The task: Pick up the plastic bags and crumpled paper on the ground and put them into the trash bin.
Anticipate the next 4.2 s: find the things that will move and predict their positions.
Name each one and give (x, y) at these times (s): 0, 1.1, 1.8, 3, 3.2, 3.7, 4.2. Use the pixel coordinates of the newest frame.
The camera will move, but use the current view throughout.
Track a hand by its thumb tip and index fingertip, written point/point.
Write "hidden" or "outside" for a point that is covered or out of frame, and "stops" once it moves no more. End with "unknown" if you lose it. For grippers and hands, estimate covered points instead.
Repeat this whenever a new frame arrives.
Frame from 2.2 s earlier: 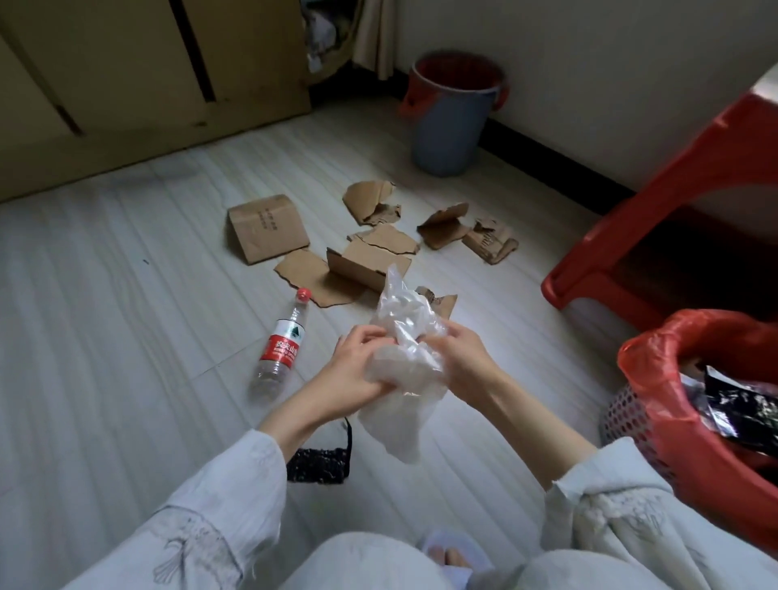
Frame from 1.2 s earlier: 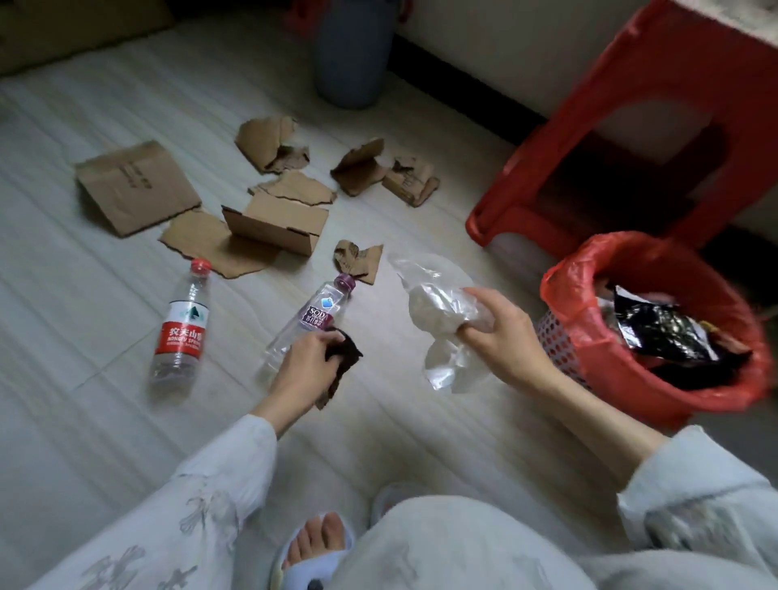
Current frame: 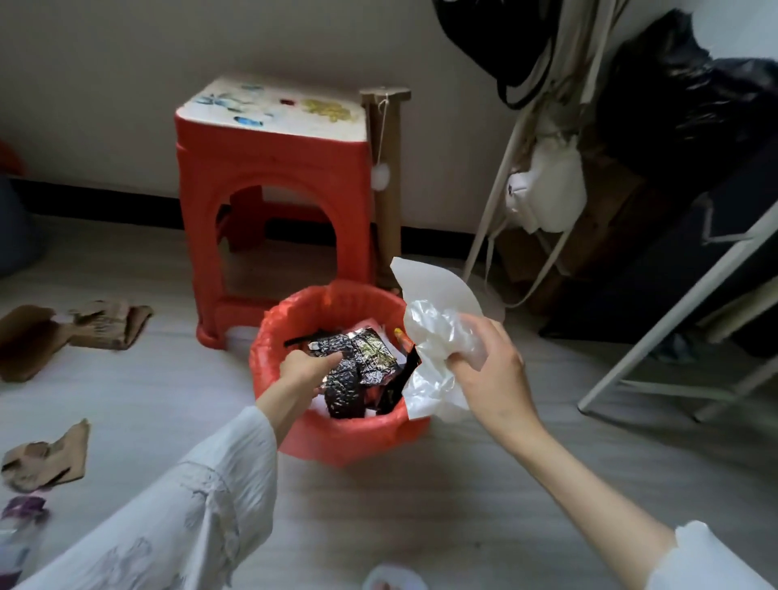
clear plastic bag: (438, 341) (321, 331) (374, 383) (360, 365) (333, 371) (332, 388) (341, 364)
black plastic wrapper: (340, 375) (338, 398) (338, 398) (338, 398) hidden hidden hidden
left hand: (340, 355)/(323, 367) (255, 293)/(278, 282) (372, 429)/(389, 305) (323, 384)/(326, 329) (321, 390)/(310, 347) (313, 389)/(306, 348) (312, 388)/(305, 347)
right hand: (449, 351)/(452, 314) (377, 280)/(342, 288) (380, 375)/(349, 383) (381, 361)/(368, 354) (357, 385)/(323, 349) (350, 396)/(339, 385) (352, 390)/(338, 341)

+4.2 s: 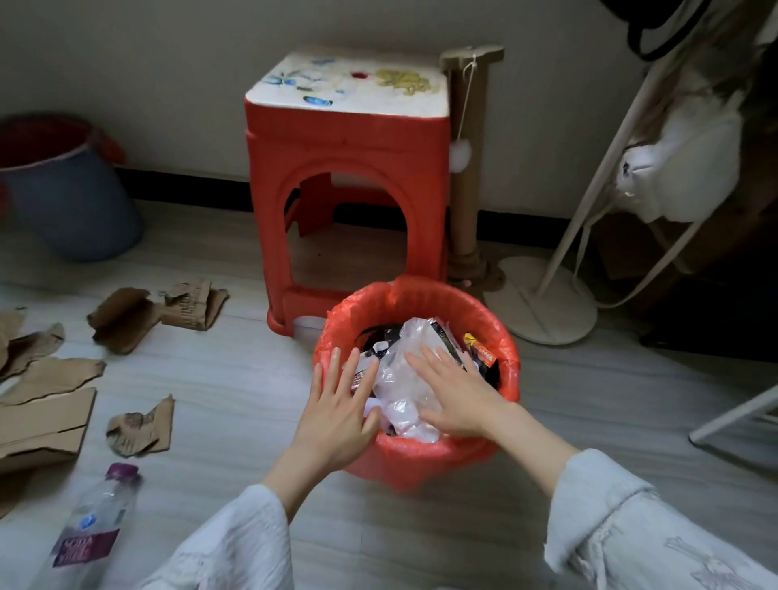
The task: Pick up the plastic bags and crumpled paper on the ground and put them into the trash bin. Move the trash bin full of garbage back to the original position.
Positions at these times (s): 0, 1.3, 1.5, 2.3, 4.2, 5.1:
clear plastic bag: (408, 377) (398, 381) (425, 386) stops
lattice trash basket with red liner: (417, 377) (417, 377) (417, 377) (455, 360) hidden hidden
left hand: (376, 400)/(370, 351) (367, 393)/(361, 352) (353, 369)/(346, 335) (333, 191)/(360, 183) unknown
right hand: (419, 404)/(405, 347) (389, 388)/(394, 356) (442, 347)/(438, 334) (632, 243)/(620, 286) unknown

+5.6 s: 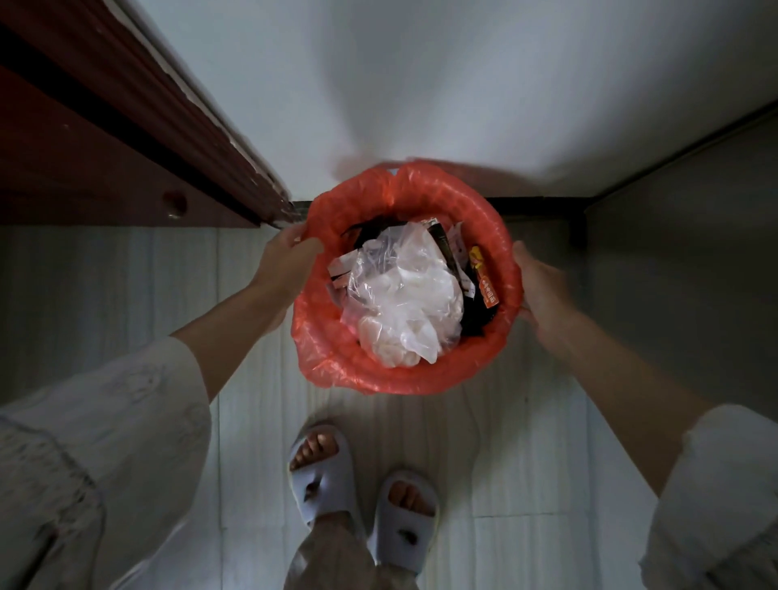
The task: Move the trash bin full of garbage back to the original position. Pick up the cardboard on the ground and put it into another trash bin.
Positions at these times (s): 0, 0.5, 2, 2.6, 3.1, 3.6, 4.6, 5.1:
left hand: (322, 251)/(338, 231) (302, 305)/(282, 264) unknown
right hand: (507, 242)/(491, 267) (470, 302)/(463, 279) unknown

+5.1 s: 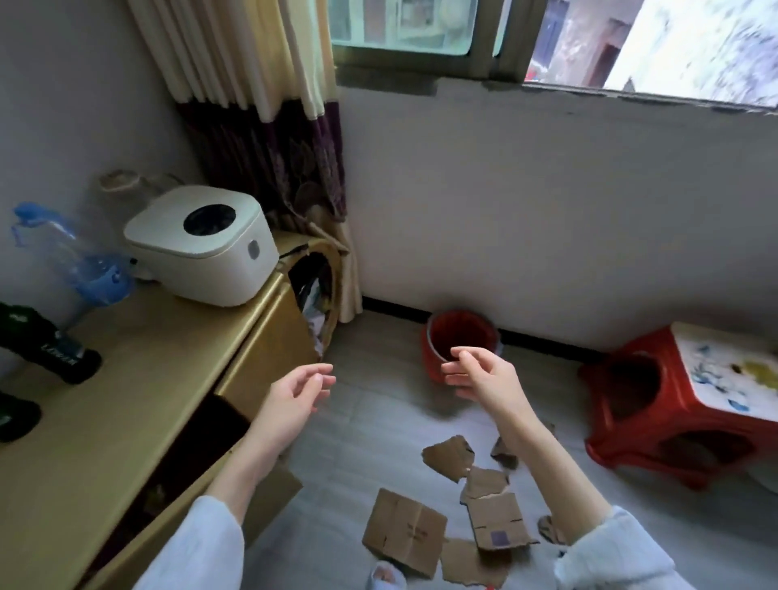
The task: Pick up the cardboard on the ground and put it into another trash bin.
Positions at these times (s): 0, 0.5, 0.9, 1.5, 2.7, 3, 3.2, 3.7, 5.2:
rounded torn cardboard piece: (449, 457) (449, 457) (449, 457) (449, 457) (452, 455) (482, 435) (517, 414) (512, 353) (471, 325)
bent cardboard piece with black logo: (503, 451) (503, 451) (503, 451) (503, 451) (512, 443) (534, 433) (560, 425) (538, 351) (484, 327)
left hand: (317, 373)/(335, 367) (433, 271)/(446, 273) (453, 226)/(463, 229) (495, 298)/(504, 302) (459, 445)/(465, 447) (488, 426)/(492, 426) (512, 406)/(515, 406) (514, 344)/(517, 342) (458, 307)/(463, 301)
right hand: (462, 352)/(448, 349) (524, 294)/(512, 292) (527, 263)/(520, 260) (545, 354)/(540, 354) (514, 451)/(511, 452) (534, 444)/(527, 446) (553, 432)/(553, 433) (543, 364)/(541, 357) (478, 331)/(480, 327)

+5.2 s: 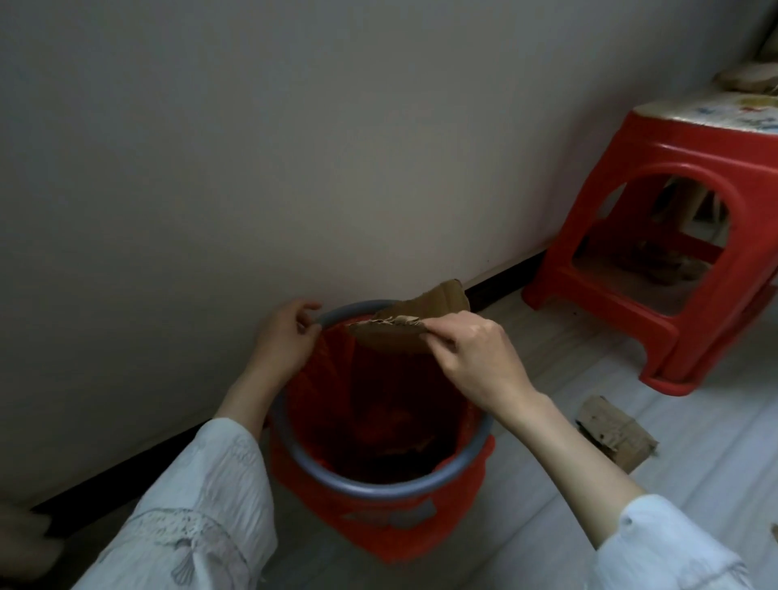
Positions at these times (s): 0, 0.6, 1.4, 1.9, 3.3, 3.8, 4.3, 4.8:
gray trash bin with red liner: (382, 420) (402, 415) (502, 341) stops
rounded torn cardboard piece: (395, 331) (404, 453) hidden hidden hidden hidden hidden hidden
bent cardboard piece with black logo: (428, 309) (429, 451) hidden hidden hidden hidden hidden hidden
long torn cardboard strip: outside outside outside outside (641, 579) (735, 311) (517, 355) hidden
large folded cardboard piece with purple label: outside outside outside outside outside outside (617, 257) (512, 313)
left hand: (316, 326)/(318, 307) (308, 353)/(311, 337) (460, 345)/(449, 322) (656, 506)/(670, 494) (628, 547)/(645, 539) (672, 292)/(687, 283) (502, 330)/(507, 311) (463, 334)/(472, 329)
right hand: (424, 332)/(415, 322) (396, 413)/(393, 406) (523, 375)/(513, 359) (735, 540)/(727, 518) outside outside (635, 259)/(638, 251) (531, 298)/(531, 290)

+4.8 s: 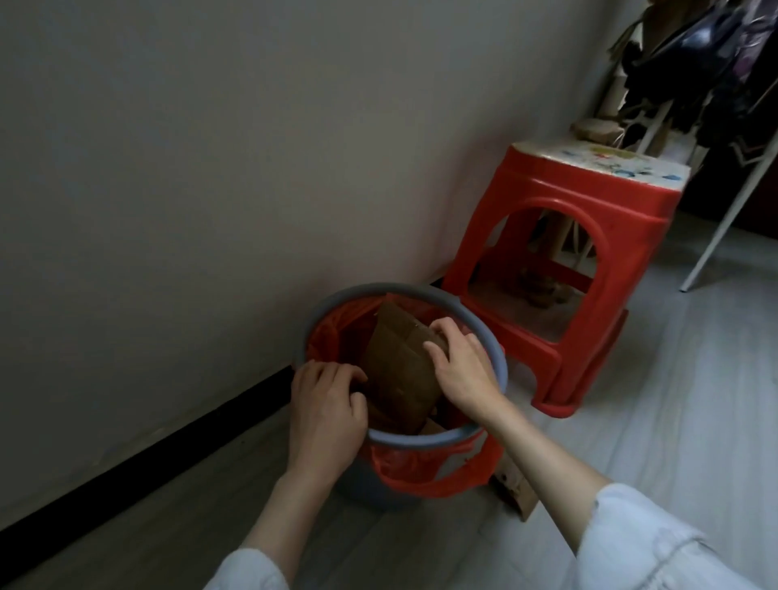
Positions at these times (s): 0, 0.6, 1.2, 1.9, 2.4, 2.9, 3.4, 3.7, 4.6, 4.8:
large folded cardboard piece with purple label: (404, 365) (410, 400) hidden hidden hidden hidden hidden (431, 416) (431, 416) hidden
crumpled printed cardboard piece: (515, 489) (515, 489) (515, 489) (524, 469) (514, 511) (509, 536) (593, 376) (388, 333) hidden hidden
small torn cardboard scrap: (701, 587) (701, 587) (701, 587) (695, 574) (594, 557) outside (637, 478) (549, 378) (390, 396) (427, 410)
left hand: (349, 390)/(362, 380) (349, 390)/(362, 383) (460, 408)/(471, 396) (526, 514)/(532, 475) (537, 562)/(515, 521) (524, 572)/(512, 553) (591, 405)/(571, 376) (400, 347)/(394, 331) (354, 396)/(365, 391) (404, 417)/(413, 401)
right hand: (426, 339)/(426, 329) (440, 385)/(442, 377) (539, 396)/(519, 390) (655, 578)/(677, 562) (591, 571)/(623, 537) outside (639, 445)/(651, 451) (543, 363)/(562, 354) (407, 377)/(411, 356) (461, 380)/(448, 370)

